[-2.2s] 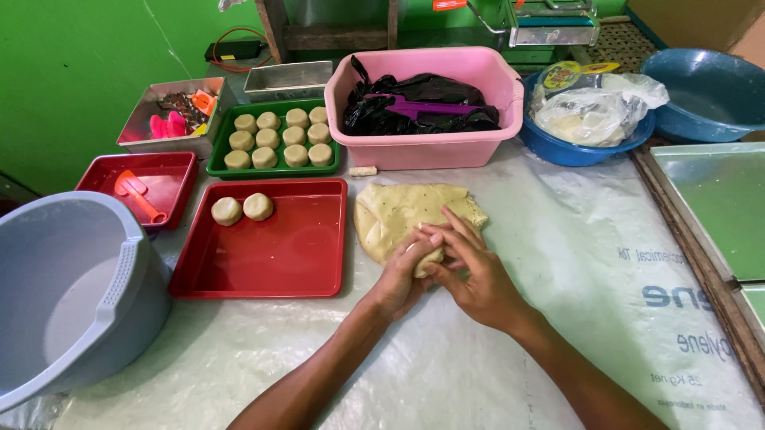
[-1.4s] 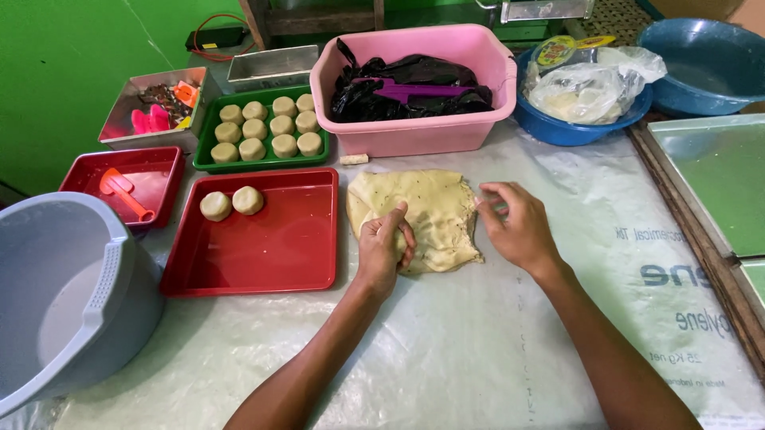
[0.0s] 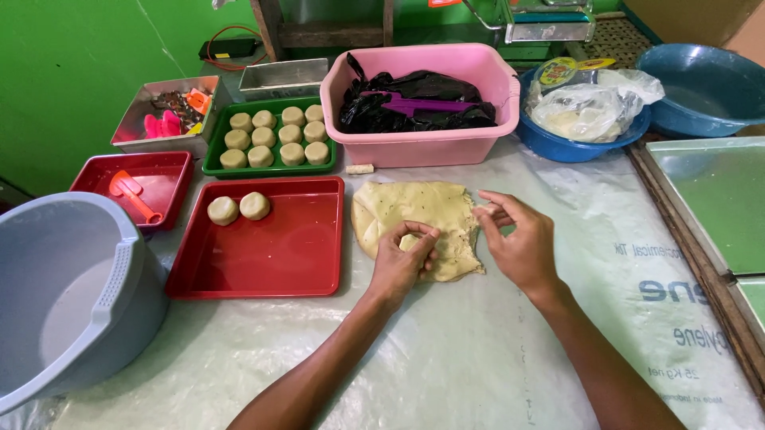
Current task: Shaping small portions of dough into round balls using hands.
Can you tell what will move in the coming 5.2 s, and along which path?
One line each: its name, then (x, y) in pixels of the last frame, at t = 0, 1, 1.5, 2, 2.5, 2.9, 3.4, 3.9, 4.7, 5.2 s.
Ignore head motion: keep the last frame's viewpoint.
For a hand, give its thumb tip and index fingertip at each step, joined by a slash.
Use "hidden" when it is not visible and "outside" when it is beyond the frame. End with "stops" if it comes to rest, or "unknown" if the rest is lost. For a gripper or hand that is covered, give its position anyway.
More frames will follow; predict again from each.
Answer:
small dough ball: (410, 245) (399, 240) (402, 255) (409, 242) (411, 243) (425, 254) (417, 249) (415, 252) (404, 257) hidden
left hand: (436, 232)/(434, 236) (426, 227)/(432, 222) (407, 229)/(412, 260) (439, 236)/(435, 236) (444, 240)/(421, 231) (424, 227)/(430, 223) (416, 226)/(434, 240) (426, 240)/(434, 239) (400, 221)/(413, 261) (410, 230)/(454, 230)
right hand: (477, 213)/(481, 192) (437, 262)/(434, 210) (446, 247)/(442, 209) (444, 243)/(441, 222) (444, 241)/(442, 222) (446, 241)/(443, 222) (448, 239)/(444, 224) (451, 240)/(445, 225) (450, 238)/(446, 225) (432, 255)/(432, 229)

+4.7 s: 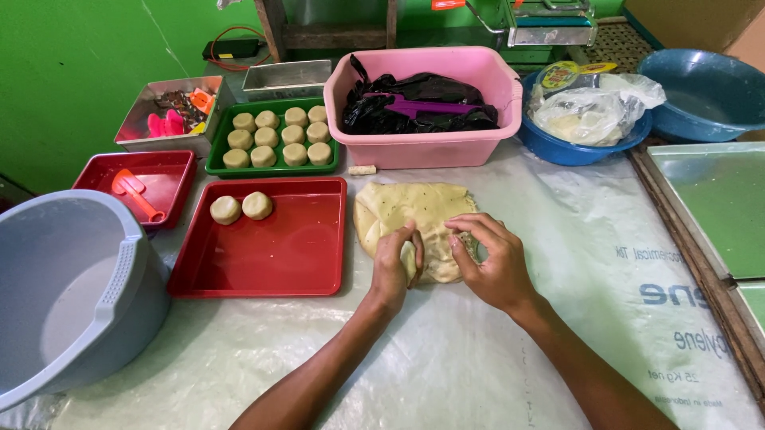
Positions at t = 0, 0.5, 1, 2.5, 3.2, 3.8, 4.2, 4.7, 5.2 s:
small dough ball: (408, 258) hidden hidden (449, 257) (423, 249) (409, 253) (422, 264) (439, 280) (477, 271)
left hand: (405, 222)/(416, 262) (414, 231)/(457, 232) (413, 224)/(447, 219) (446, 246)/(452, 250) (398, 188)/(427, 177) (379, 218)/(382, 156) (407, 268)/(393, 174) (460, 305)/(428, 199) (508, 314)/(466, 213)
right hand: (454, 239)/(450, 226) (436, 256)/(436, 231) (474, 237)/(472, 254) (431, 276)/(435, 227) (403, 269)/(414, 213) (427, 263)/(419, 204) (437, 243)/(414, 211) (447, 277)/(442, 224) (521, 201)/(480, 160)

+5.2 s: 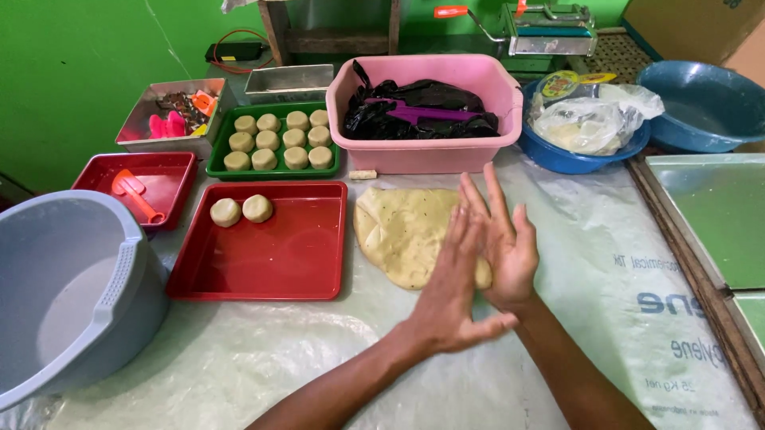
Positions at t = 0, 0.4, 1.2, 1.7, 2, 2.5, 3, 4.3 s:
small dough ball: (480, 274) (432, 269) (485, 278) (447, 253) (481, 276) (475, 270) (469, 263) (441, 265)
left hand: (510, 315)/(470, 216) (421, 238)/(387, 183) (522, 329)/(484, 219) (463, 242)/(419, 177) (506, 299)/(471, 213) (526, 316)/(493, 221) (488, 287)/(453, 197) (444, 234)/(412, 175)
right hand: (524, 205)/(484, 165) (463, 253)/(420, 210) (527, 214)/(481, 177) (504, 219)/(452, 193) (505, 216)/(454, 198) (523, 214)/(475, 182) (526, 225)/(480, 180) (473, 256)/(436, 204)

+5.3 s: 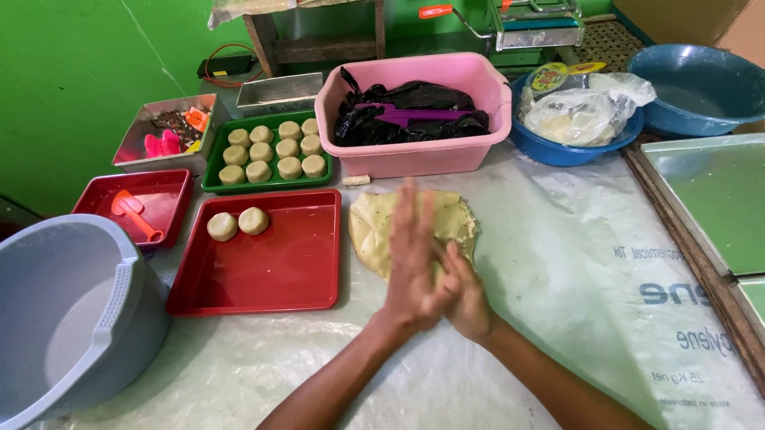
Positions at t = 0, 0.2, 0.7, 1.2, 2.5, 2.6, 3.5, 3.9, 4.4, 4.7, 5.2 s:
small dough ball: (438, 272) (435, 264) (424, 271) (413, 249) (431, 256) (435, 262) stops
left hand: (457, 266)/(421, 192) (455, 265)/(413, 189) (405, 237)/(386, 175) (380, 207)/(380, 196) (437, 248)/(422, 208) (445, 257)/(427, 211) (436, 251)/(424, 214) (440, 257)/(426, 215) (443, 274)/(428, 213) (443, 262)/(427, 216) (450, 274)/(428, 220)
right hand: (456, 245)/(416, 229) (474, 239)/(432, 203) (444, 250)/(414, 223) (404, 271)/(408, 230) (410, 269)/(421, 236) (413, 276)/(412, 249) (412, 270)/(421, 244) (411, 276)/(414, 254) (420, 276)/(414, 240) (413, 276)/(417, 251) (421, 272)/(422, 253)

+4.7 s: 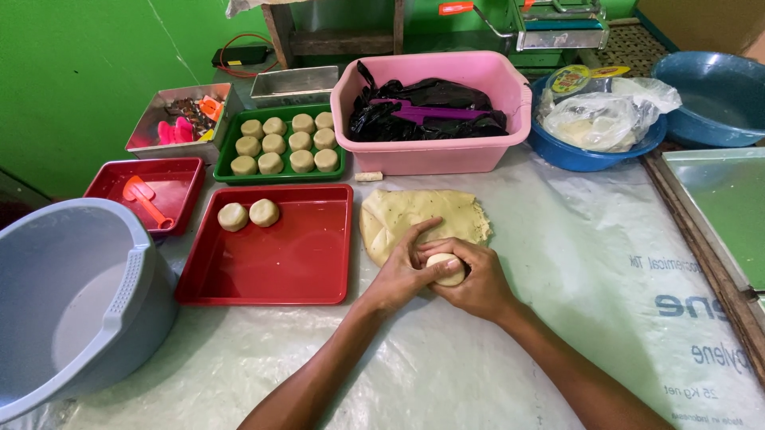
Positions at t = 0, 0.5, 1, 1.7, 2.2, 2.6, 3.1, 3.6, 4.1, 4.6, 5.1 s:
small dough ball: (446, 269) (449, 267) (434, 255) (430, 262) (428, 262) (425, 259) (428, 262) (429, 262) (426, 258) (432, 260) (448, 270)
left hand: (456, 267)/(440, 219) (462, 280)/(441, 223) (448, 260)/(441, 225) (451, 276)/(438, 216) (448, 279)/(435, 219) (446, 275)/(433, 217) (449, 280)/(438, 219) (450, 279)/(436, 220) (448, 275)/(431, 218) (438, 248)/(409, 205) (455, 266)/(433, 214)
right hand: (424, 279)/(429, 254) (433, 276)/(435, 256) (430, 278)/(432, 239) (440, 278)/(425, 244) (440, 277)/(418, 250) (440, 276)/(418, 243) (447, 275)/(419, 249) (447, 272)/(423, 244) (439, 279)/(422, 244) (423, 278)/(428, 242) (425, 283)/(427, 253)

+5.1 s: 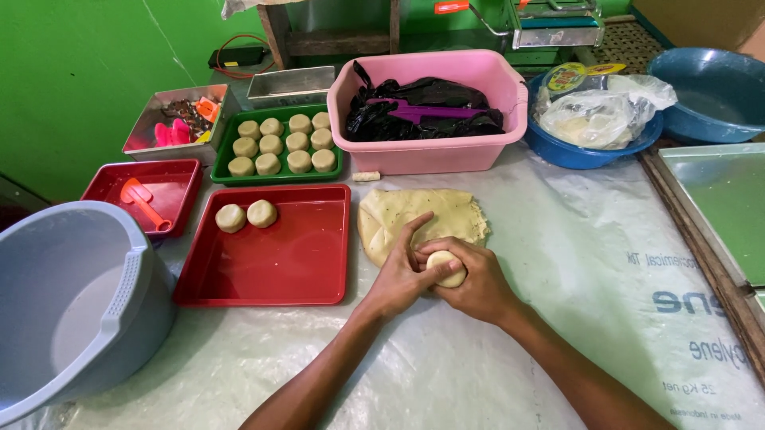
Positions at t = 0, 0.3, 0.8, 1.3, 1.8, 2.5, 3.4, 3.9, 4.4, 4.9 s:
small dough ball: (446, 269) (445, 274) (450, 264) (450, 270) (428, 258) (427, 261) (426, 261) (426, 260) (426, 261) (420, 254)
left hand: (453, 264)/(431, 213) (452, 264)/(433, 215) (459, 276)/(437, 217) (454, 265)/(439, 220) (442, 257)/(442, 225) (449, 275)/(438, 225) (447, 274)/(434, 221) (447, 275)/(435, 222) (446, 274)/(433, 221) (442, 264)/(424, 217)
right hand: (423, 282)/(425, 252) (417, 287)/(422, 243) (425, 281)/(437, 250) (426, 277)/(434, 255) (423, 278)/(430, 237) (434, 280)/(420, 248) (441, 274)/(418, 247) (443, 275)/(419, 246) (443, 276)/(419, 245) (420, 293)/(417, 235)

